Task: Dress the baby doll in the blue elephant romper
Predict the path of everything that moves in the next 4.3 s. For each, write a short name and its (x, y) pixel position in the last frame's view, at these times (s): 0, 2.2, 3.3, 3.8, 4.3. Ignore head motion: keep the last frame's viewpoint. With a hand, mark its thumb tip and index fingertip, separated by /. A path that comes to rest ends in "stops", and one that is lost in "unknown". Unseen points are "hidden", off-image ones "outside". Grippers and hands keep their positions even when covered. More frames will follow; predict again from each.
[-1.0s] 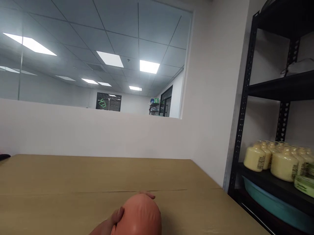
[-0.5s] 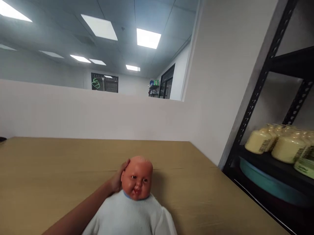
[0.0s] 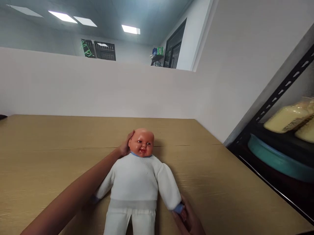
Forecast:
baby doll in white outfit: (134, 193) (137, 164) (138, 158) stops
left hand: (135, 131)/(146, 138) (139, 126)/(146, 132) outside (163, 220)/(162, 219) outside

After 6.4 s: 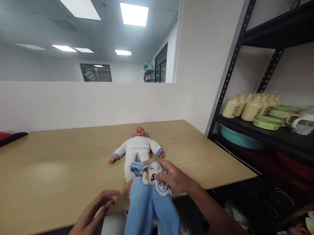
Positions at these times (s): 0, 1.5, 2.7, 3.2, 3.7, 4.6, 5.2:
blue elephant romper: (150, 196) (137, 213) hidden (135, 195) (133, 199) (135, 190) (137, 181)
right hand: (154, 180)/(141, 165) (136, 203)/(130, 196) unknown

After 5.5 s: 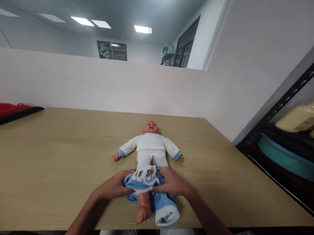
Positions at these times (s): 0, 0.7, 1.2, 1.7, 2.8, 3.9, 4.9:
blue elephant romper: (150, 188) (152, 191) (158, 194) (161, 192) (166, 207) (159, 179) (149, 164)
left hand: (138, 192)/(142, 184) (143, 186)/(142, 171) (161, 183)/(166, 171) (163, 196)/(168, 189) unknown
right hand: (150, 191)/(146, 179) (163, 184)/(155, 174) (168, 203)/(161, 191) (164, 218)/(158, 203) (171, 210)/(169, 195) (170, 183)/(162, 171) (155, 156)/(153, 154)

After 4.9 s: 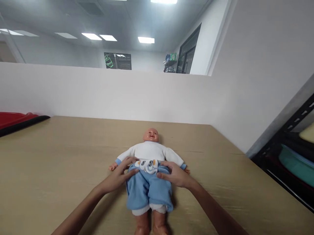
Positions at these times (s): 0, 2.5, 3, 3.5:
baby doll in white outfit: (150, 159) (157, 154) (156, 156) (156, 157)
blue elephant romper: (149, 183) (158, 165) (158, 167) (157, 169)
left hand: (139, 172)/(140, 166) (147, 170)/(143, 166) unknown
right hand: (156, 174)/(154, 169) (174, 162)/(170, 162) unknown

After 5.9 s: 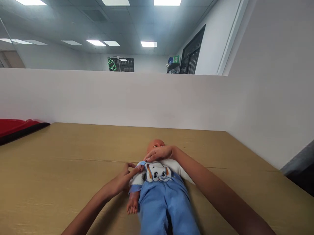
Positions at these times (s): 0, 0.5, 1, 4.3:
baby doll in white outfit: (159, 180) (160, 180) (162, 186) (160, 184)
blue elephant romper: (163, 196) (164, 197) (164, 203) (161, 202)
left hand: (141, 165)/(139, 168) (135, 191)/(132, 169) (123, 192)/(123, 189) (163, 160)/(166, 158)
right hand: (140, 161)/(144, 164) (136, 167)/(136, 165) (149, 164)/(153, 163) (192, 181)/(181, 166)

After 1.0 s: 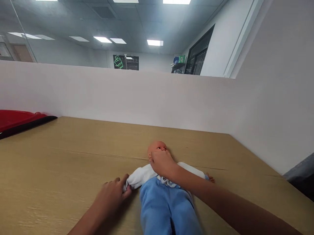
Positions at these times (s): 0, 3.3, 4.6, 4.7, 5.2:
baby doll in white outfit: (164, 183) (162, 181) (166, 174) (166, 174) (167, 176)
blue elephant romper: (166, 199) (163, 198) (166, 190) (166, 190) (171, 199)
left hand: (127, 186)/(126, 183) (165, 158)/(169, 157) (151, 175)/(149, 176) (149, 177)/(147, 177) (186, 184)/(186, 172)
right hand: (152, 161)/(156, 161) (193, 179)/(184, 165) (179, 177)/(180, 177) (179, 178)/(182, 176) (199, 184)/(200, 184)

